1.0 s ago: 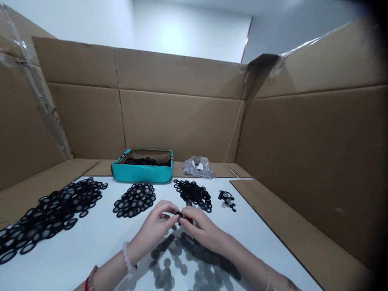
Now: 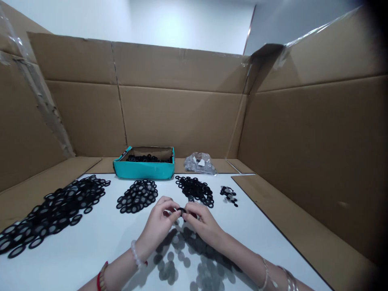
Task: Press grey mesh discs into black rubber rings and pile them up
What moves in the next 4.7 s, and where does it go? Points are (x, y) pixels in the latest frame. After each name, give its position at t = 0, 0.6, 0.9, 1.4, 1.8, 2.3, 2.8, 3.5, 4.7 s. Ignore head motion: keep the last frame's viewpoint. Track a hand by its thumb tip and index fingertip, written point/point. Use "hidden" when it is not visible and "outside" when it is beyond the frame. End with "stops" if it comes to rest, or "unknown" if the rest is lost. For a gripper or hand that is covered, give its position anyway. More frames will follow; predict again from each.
left hand: (181, 210)/(182, 213) (183, 212)/(183, 216) (183, 213)/(179, 221) (178, 215)/(182, 219) (184, 211)/(184, 214) (187, 214)/(184, 223) (176, 210)/(185, 209) (181, 212)/(180, 206) (175, 211)/(173, 207)
right hand: (183, 213)/(194, 222) (182, 213)/(188, 222) (183, 213)/(188, 221) (184, 217)/(187, 226) (184, 214)/(187, 219) (183, 214)/(188, 223) (186, 211)/(186, 214) (183, 215)/(188, 222) (186, 221)/(186, 223)

